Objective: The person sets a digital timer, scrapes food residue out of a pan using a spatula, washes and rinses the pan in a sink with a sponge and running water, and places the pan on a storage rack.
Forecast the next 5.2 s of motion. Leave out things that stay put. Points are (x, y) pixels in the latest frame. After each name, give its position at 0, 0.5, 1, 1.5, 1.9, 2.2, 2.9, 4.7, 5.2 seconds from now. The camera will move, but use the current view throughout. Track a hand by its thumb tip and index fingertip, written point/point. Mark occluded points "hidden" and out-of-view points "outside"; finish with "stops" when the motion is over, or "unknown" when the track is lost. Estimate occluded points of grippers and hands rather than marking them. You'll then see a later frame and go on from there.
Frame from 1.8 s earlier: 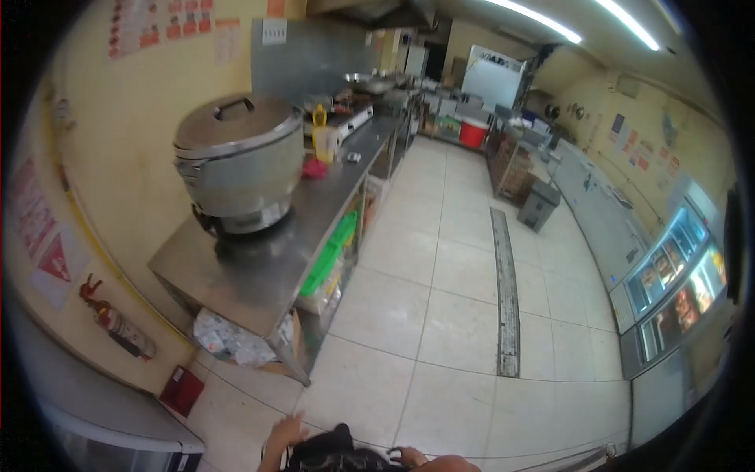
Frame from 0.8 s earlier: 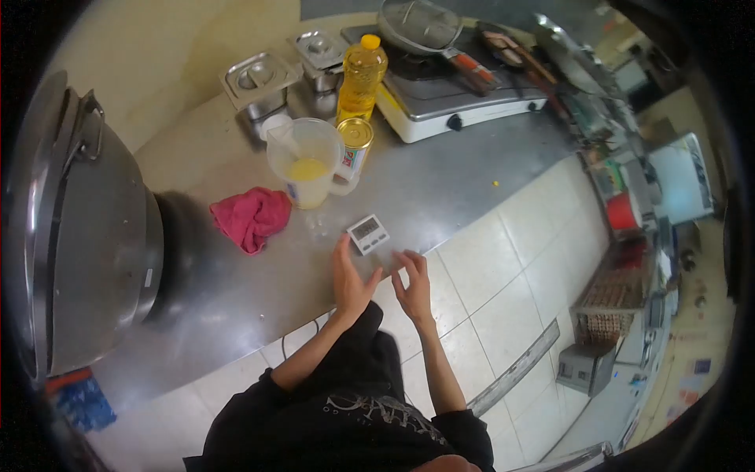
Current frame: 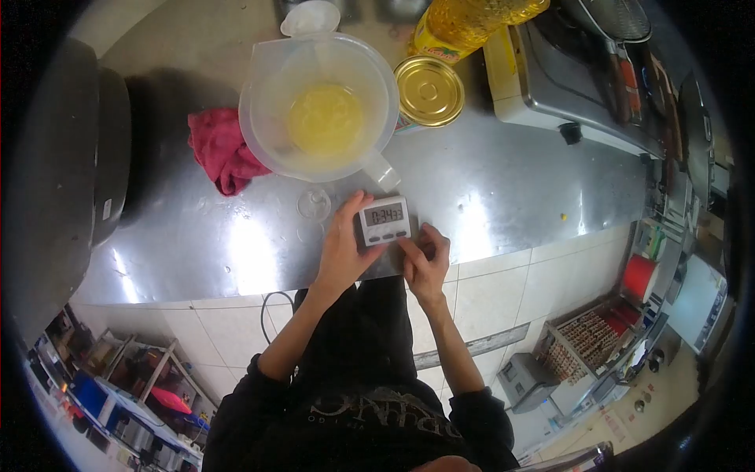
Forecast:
left hand: (385, 242)/(359, 193) (384, 242)/(362, 195) (384, 244)/(361, 195) (385, 243)/(362, 195) (385, 244)/(363, 196) (387, 253)/(369, 209) (460, 381)/(490, 375) outside (581, 438)/(586, 438)
right hand: (408, 255)/(402, 240) (407, 254)/(398, 239) (410, 252)/(400, 240) (410, 253)/(400, 241) (410, 246)/(402, 237) (439, 271)/(443, 261) (410, 406)/(414, 402) (510, 443)/(509, 442) (562, 431)/(563, 430)

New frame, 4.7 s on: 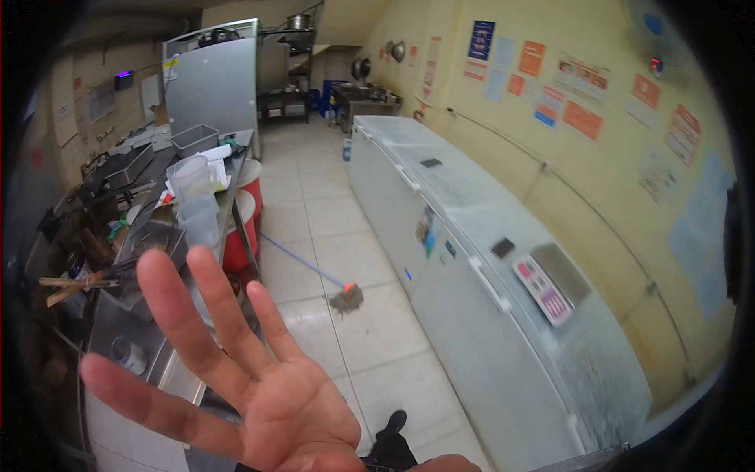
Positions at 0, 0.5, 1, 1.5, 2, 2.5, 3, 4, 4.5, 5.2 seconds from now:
left hand: outside/(98, 351) (372, 167)/(357, 146) (363, 137)/(357, 135) (353, 95)/(352, 95) (340, 90)/(342, 91) (309, 91)/(308, 95) (325, 82)/(325, 82) (343, 83)/(346, 85) stops
right hand: (421, 471)/(425, 465) (423, 218)/(423, 215) (379, 182)/(379, 184) (333, 103)/(331, 102) (347, 92)/(347, 92) (325, 87)/(324, 87) (341, 83)/(342, 83) stops

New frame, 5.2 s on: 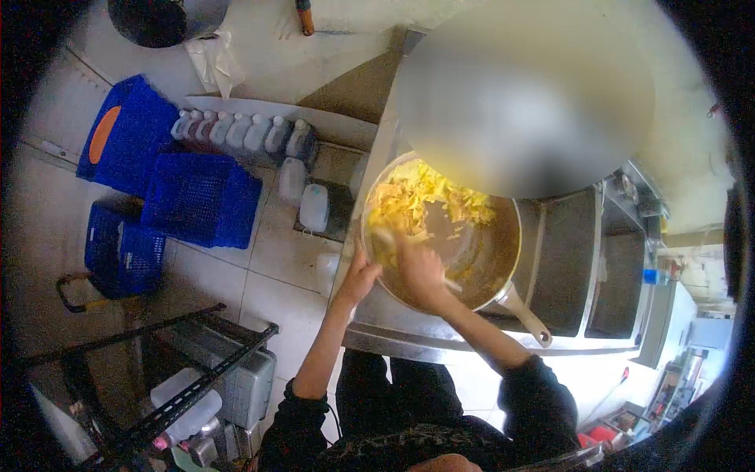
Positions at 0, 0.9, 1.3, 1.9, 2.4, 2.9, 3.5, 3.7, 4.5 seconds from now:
white spatula: (410, 256) (424, 221) (424, 249) (455, 224) (429, 248) (423, 255) (417, 276) (415, 256) (421, 246)
left hand: (381, 269)/(364, 225) (379, 262)/(369, 226) (373, 248)/(363, 214) (381, 259)/(365, 223) (380, 259)/(368, 223) (379, 254)/(366, 222) (385, 268)/(372, 223) (381, 269)/(368, 227) (387, 269)/(370, 226)
right hand: (394, 266)/(405, 238) (423, 219)/(426, 210) (413, 249)/(418, 228) (441, 227)/(446, 216) (426, 237)/(425, 218) (417, 227)/(417, 209) (404, 260)/(397, 237) (401, 255)/(396, 235) (409, 251)/(406, 227)

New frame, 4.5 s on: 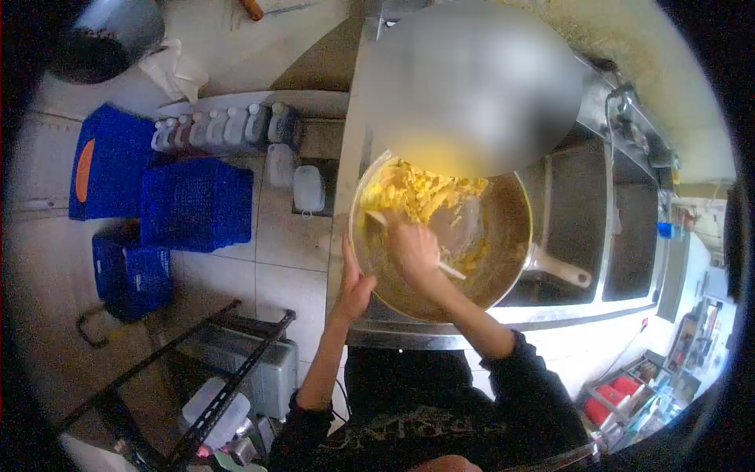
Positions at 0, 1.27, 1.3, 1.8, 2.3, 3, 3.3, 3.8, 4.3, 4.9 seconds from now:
white spatula: (410, 243) (415, 286) (415, 283) (406, 262) (404, 243) (413, 286) (412, 280) (415, 203) (473, 199) (456, 279)
left hand: (373, 277)/(348, 229) (377, 284)/(351, 237) (378, 285)/(351, 239) (368, 276)/(345, 233) (374, 284)/(348, 242) (364, 271)/(348, 221) (366, 270)/(349, 224) (377, 279)/(352, 238) (370, 265)/(355, 222) (363, 254)/(351, 217)
right hand: (397, 250)/(391, 222) (396, 264)/(392, 251) (396, 261)/(392, 247) (390, 256)/(386, 238) (390, 246)/(383, 225) (396, 266)/(394, 255) (396, 255)/(394, 244) (413, 202)/(422, 191) (470, 179)/(471, 156) (427, 268)/(423, 247)

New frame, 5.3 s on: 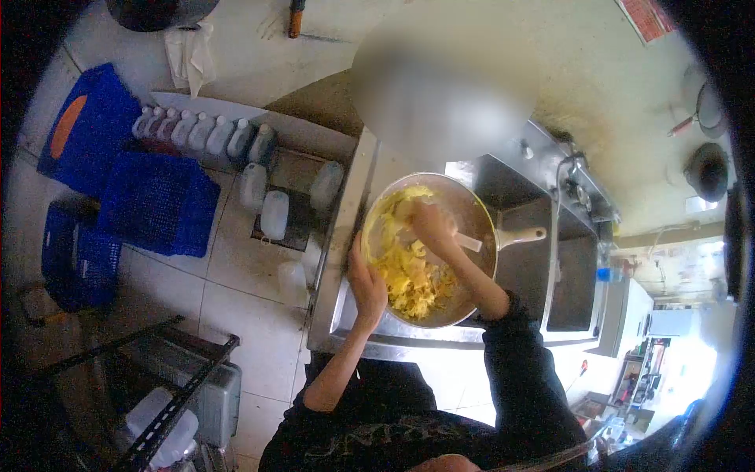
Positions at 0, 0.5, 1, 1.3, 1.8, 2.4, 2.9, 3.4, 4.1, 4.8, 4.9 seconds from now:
frying pan with beige handle: (429, 249) (429, 253) (427, 251) (426, 249) (429, 248) (434, 240) (427, 227) (427, 236) stops
white spatula: (434, 225) (426, 235) (408, 277) (425, 249) (422, 227) (444, 210) (419, 213) (410, 266) (394, 247) (397, 267) (399, 243)
left hand: (368, 268)/(360, 236) (369, 265)/(359, 234) (364, 265)/(354, 235) (366, 266)/(357, 235) (364, 268)/(351, 234) (381, 272)/(361, 234) (375, 260)/(351, 224) (367, 264)/(354, 220) (367, 273)/(350, 227) (371, 281)/(349, 238) (372, 283)/(351, 240)
right hand: (417, 218)/(420, 207) (403, 242)/(405, 225) (394, 258)/(390, 243) (419, 236)/(419, 229) (410, 226)/(412, 220) (445, 208)/(454, 196) (403, 208)/(397, 185) (393, 258)/(385, 243) (379, 248)/(377, 219) (382, 247)/(379, 227) (384, 243)/(379, 219)

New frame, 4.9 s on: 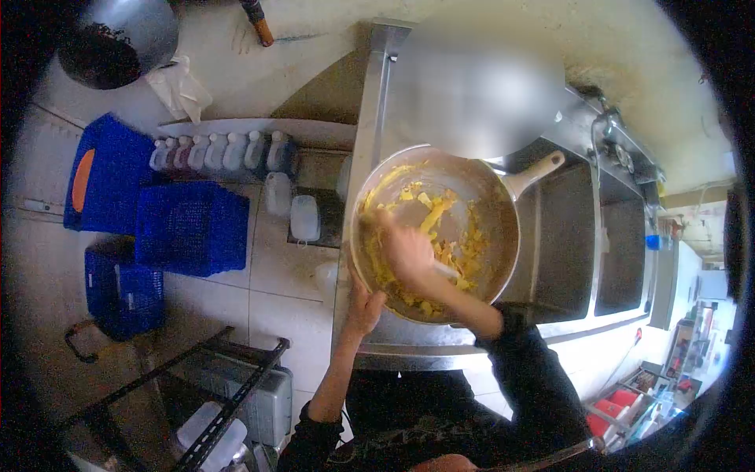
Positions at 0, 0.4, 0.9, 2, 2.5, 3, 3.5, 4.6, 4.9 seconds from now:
frying pan with beige handle: (435, 234) (442, 230) (438, 226) (434, 215) (428, 214) (427, 210) (427, 207) (428, 206) (435, 205)
white spatula: (408, 247) (419, 255) (417, 216) (409, 215) (400, 232) (408, 200) (410, 191) (427, 263) (421, 203)
left hand: (381, 295)/(354, 251) (383, 286)/(354, 246) (373, 271)/(352, 232) (386, 278)/(355, 237) (390, 277)/(354, 239) (392, 280)/(353, 241) (394, 276)/(356, 243) (394, 276)/(355, 244) (407, 279)/(364, 250)
right hand: (391, 249)/(382, 223) (399, 252)/(393, 231) (391, 223)/(391, 198) (393, 214)/(386, 181) (387, 211)/(386, 188) (386, 196)/(387, 167) (397, 190)/(390, 159) (407, 259)/(388, 240) (395, 211)/(387, 195)

